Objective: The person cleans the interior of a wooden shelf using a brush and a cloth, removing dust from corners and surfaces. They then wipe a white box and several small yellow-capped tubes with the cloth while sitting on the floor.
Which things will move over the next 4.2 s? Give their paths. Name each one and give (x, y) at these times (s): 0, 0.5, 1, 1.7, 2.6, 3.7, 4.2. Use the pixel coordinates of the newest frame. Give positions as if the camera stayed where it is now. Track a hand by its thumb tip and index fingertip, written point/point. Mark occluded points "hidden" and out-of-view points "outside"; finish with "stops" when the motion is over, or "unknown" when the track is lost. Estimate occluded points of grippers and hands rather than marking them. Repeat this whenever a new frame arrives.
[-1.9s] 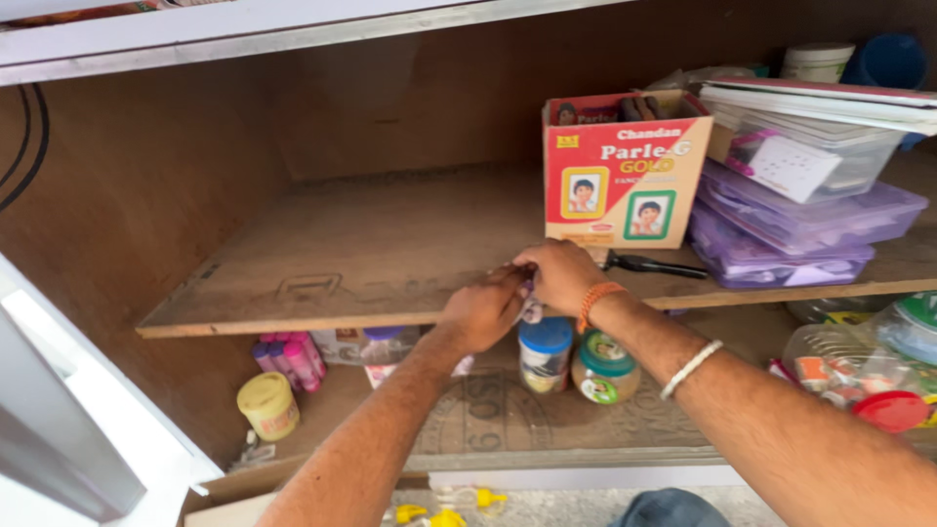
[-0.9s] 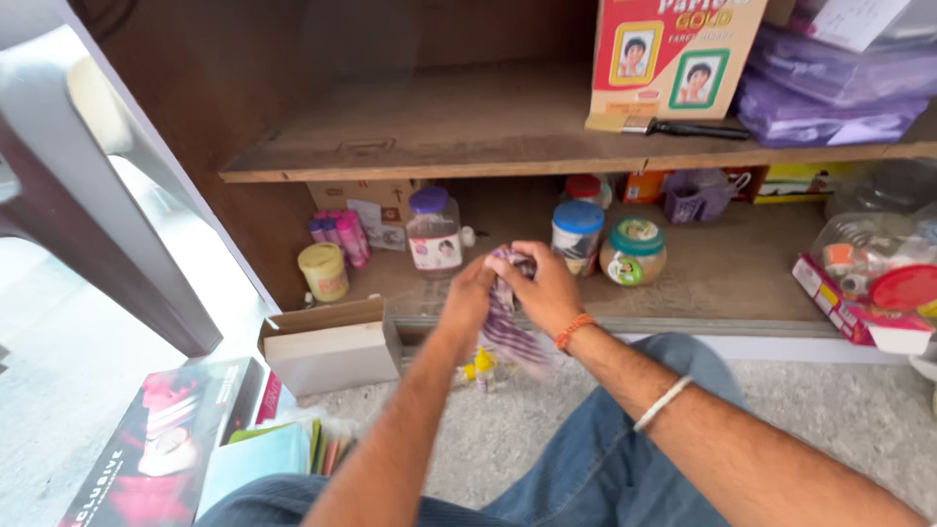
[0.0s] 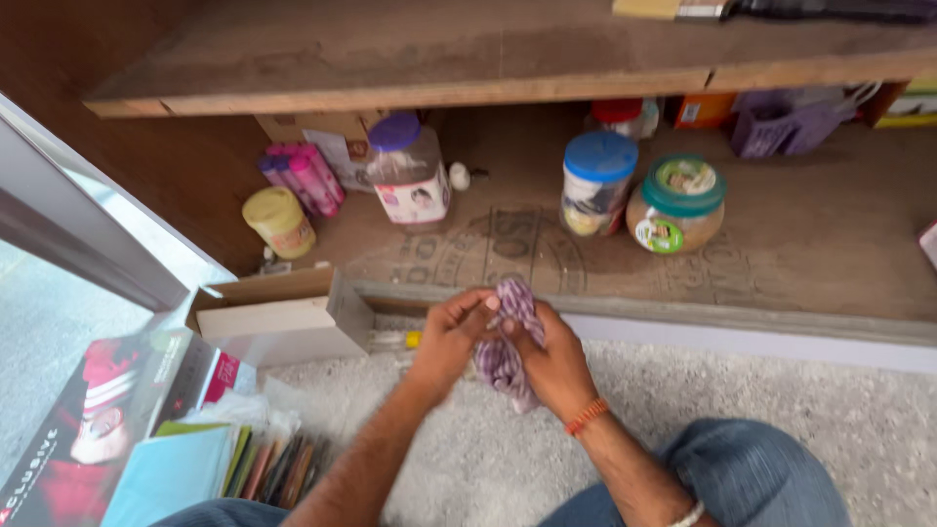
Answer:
purple striped cloth: (507, 344) (393, 346) (342, 364) (408, 320) (548, 432) (583, 418) (483, 363)
white cardboard box: (281, 318) (282, 321) (231, 330) (376, 289) (533, 344) (499, 359) (470, 315)
left hand: (490, 304)/(502, 296) (346, 330)/(304, 294) (295, 323)/(273, 290) (355, 333)/(349, 264) (521, 379)/(476, 346) (454, 361)/(446, 333) (408, 346)/(427, 328)
right hand: (509, 315)/(517, 295) (385, 308)/(381, 303) (340, 318)/(346, 293) (362, 399)/(413, 294) (570, 410)/(573, 351) (595, 318)/(601, 273) (484, 393)/(515, 327)

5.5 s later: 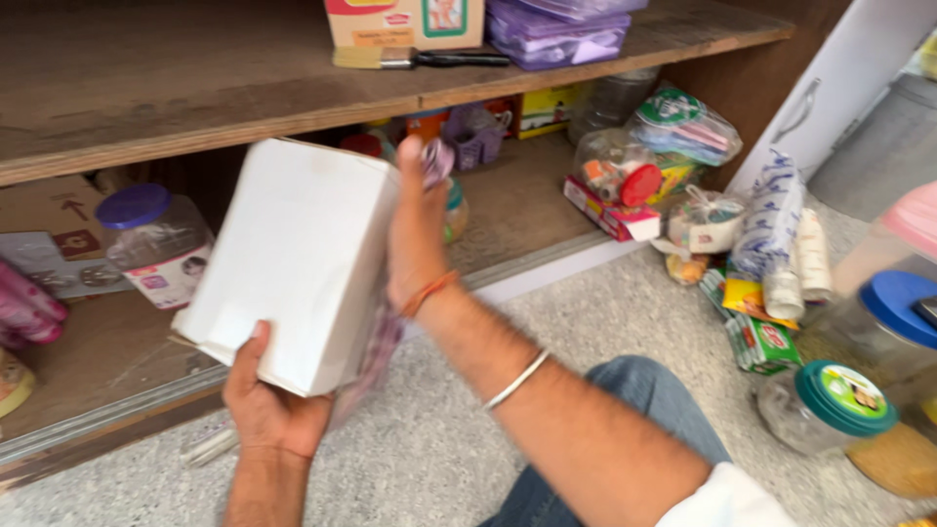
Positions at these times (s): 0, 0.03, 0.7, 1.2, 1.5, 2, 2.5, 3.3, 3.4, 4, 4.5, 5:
purple striped cloth: (410, 249) (406, 251) (439, 269) (438, 214) (461, 355) (381, 393) (432, 267) (416, 327) (418, 324) (409, 300) (468, 343) (386, 414)
white cardboard box: (296, 266) (297, 268) (327, 312) (342, 333) (363, 335) (322, 275) (331, 257) (338, 326) (337, 327) (363, 321) (352, 293) (302, 322)
left hand: (272, 329)/(276, 310) (272, 331)/(277, 310) (285, 363)/(276, 333) (294, 381)/(269, 330) (322, 373)/(271, 312) (327, 343)/(255, 333) (312, 337)/(328, 328) (199, 318)/(276, 339) (236, 322)/(281, 334) (336, 367)/(304, 321) (268, 356)/(253, 312) (225, 365)/(280, 327)
right hand: (410, 156)/(401, 153) (413, 147)/(405, 143) (391, 228)/(385, 233) (418, 222)/(404, 199) (469, 255)/(440, 273) (419, 316)/(364, 315) (372, 275)/(390, 249) (421, 348)/(373, 316) (416, 360)/(368, 318) (307, 275)/(293, 212) (457, 244)/(435, 251) (406, 317)/(429, 280)

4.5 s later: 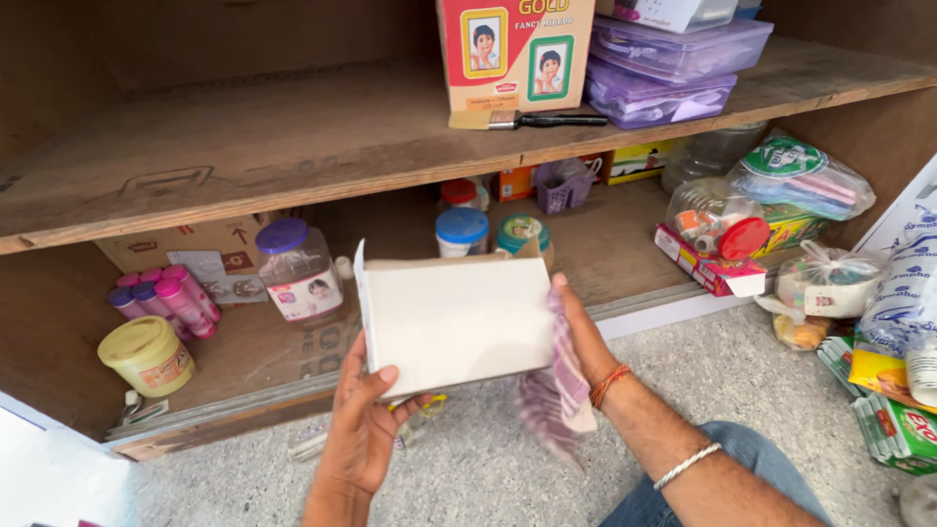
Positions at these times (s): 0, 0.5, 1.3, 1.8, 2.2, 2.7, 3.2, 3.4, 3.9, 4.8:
purple striped cloth: (559, 381) (482, 437) (466, 451) (556, 334) (516, 287) (509, 364) (491, 463) (568, 443) (455, 318) (491, 473)
white cardboard box: (457, 322) (415, 343) (404, 348) (481, 380) (468, 376) (456, 374) (421, 352) (430, 355) (421, 364) (416, 362)
left hand: (391, 370)/(376, 330) (354, 373)/(393, 346) (343, 382)/(391, 352) (406, 358)/(444, 365) (426, 361)/(423, 340) (391, 354)/(430, 352) (354, 353)/(412, 338) stops
right hand: (555, 284)/(530, 288) (507, 349)/(526, 316) (490, 402)/(494, 374) (565, 256)/(519, 262) (504, 287)/(503, 284) (491, 339)/(496, 292) (513, 471)/(493, 469) (560, 391)/(537, 387) (456, 321)/(454, 313) (522, 481)/(504, 486)

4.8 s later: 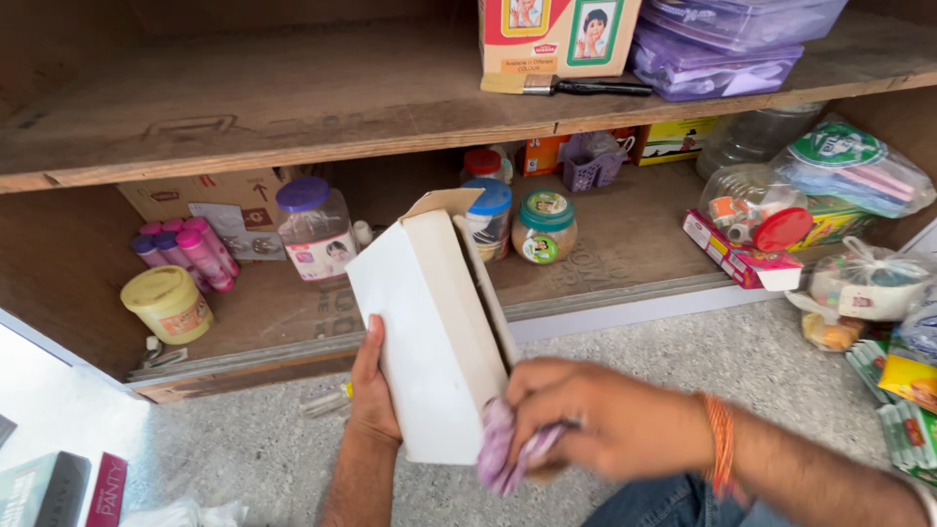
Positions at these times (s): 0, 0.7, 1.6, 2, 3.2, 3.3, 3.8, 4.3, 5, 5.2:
purple striped cloth: (509, 446) (643, 403) (575, 255) (519, 280) (587, 366) (586, 371) (593, 381) (595, 387) (577, 447) (575, 423)
white cardboard box: (435, 329) (441, 324) (474, 341) (492, 368) (532, 387) (530, 392) (534, 396) (529, 394) (554, 323) (520, 347)
left hand: (373, 320)/(428, 307) (357, 320)/(407, 304) (403, 320)/(438, 323) (433, 346)/(450, 331) (500, 369)/(478, 343) (494, 371)/(481, 347) (491, 393)/(492, 356) (484, 383)/(474, 339) (484, 371)/(489, 361) (480, 378)/(484, 368)
right hand: (541, 457)/(522, 461) (648, 355)/(634, 360) (588, 221)/(582, 203) (539, 289)/(522, 292) (552, 362)/(577, 377) (551, 369)/(574, 382) (562, 385)/(561, 385) (564, 385)/(561, 387) (575, 364)/(571, 334) (567, 366)/(561, 340)

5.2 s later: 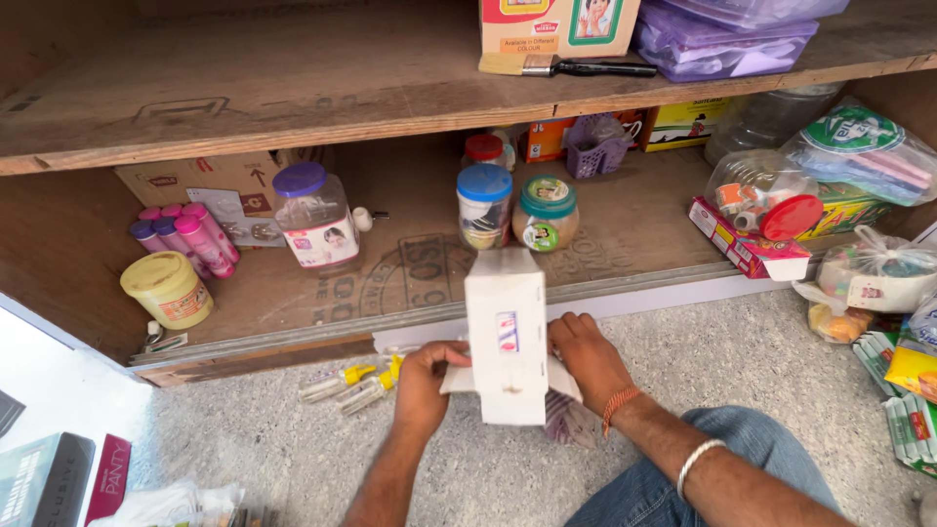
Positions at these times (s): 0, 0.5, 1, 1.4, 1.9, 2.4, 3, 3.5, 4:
purple striped cloth: (564, 417) (563, 426) (569, 390) (619, 342) (526, 441) (558, 389) (553, 449) (573, 414) (559, 453)
white cardboard box: (508, 340) (514, 324) (529, 252) (488, 395) (499, 451) (496, 450) (504, 450) (501, 454) (513, 456)
left hand: (467, 371)/(471, 361) (455, 360)/(468, 355) (458, 322)/(460, 304) (442, 338)/(449, 332) (470, 379)/(473, 378) (469, 383)/(468, 379) (477, 382)/(480, 382) stops
right hand: (556, 359)/(550, 333) (558, 342)/(555, 314) (568, 343)/(567, 312) (613, 305)/(620, 293) (513, 414)/(500, 404) (509, 417)/(502, 408) (488, 514)/(467, 525) (524, 441)/(506, 422) (514, 474)/(503, 467)

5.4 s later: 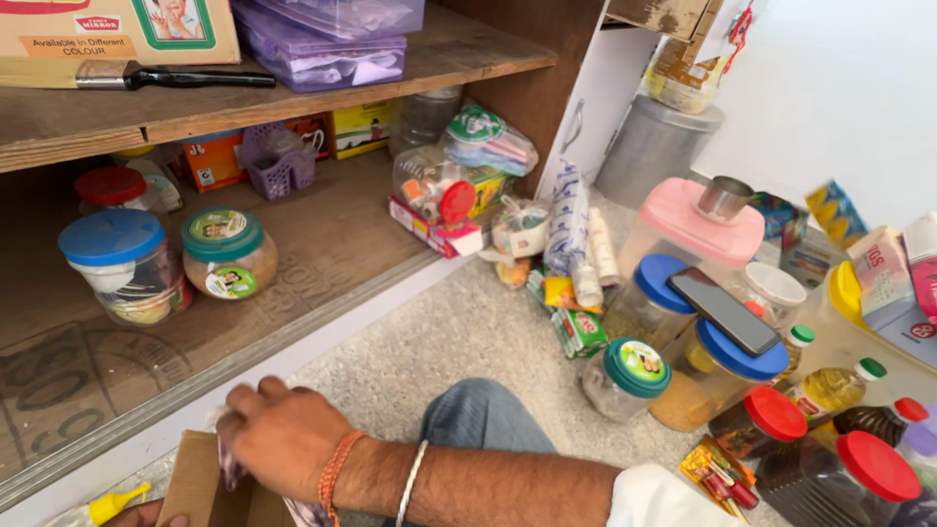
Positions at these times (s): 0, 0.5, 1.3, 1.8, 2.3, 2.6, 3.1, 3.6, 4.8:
purple striped cloth: (256, 476) (83, 487) outside (259, 521) (249, 500) stops
white cardboard box: (227, 490) outside outside (208, 507) outside (246, 498) (96, 430) (85, 428) (236, 388)
left hand: (193, 479)/(191, 468) (157, 504)/(170, 499) (129, 503)/(134, 503) (107, 504)/(110, 508) (107, 506)/(115, 505) (80, 493)/(96, 491) outside outside (127, 480)/(128, 471)
right hand: (244, 458)/(237, 436) (174, 466)/(138, 452) outside (320, 437)/(316, 429) (227, 416)/(246, 355) (279, 376)/(294, 367) (295, 399)/(272, 335) (256, 341)/(240, 307) (338, 310)/(333, 324)

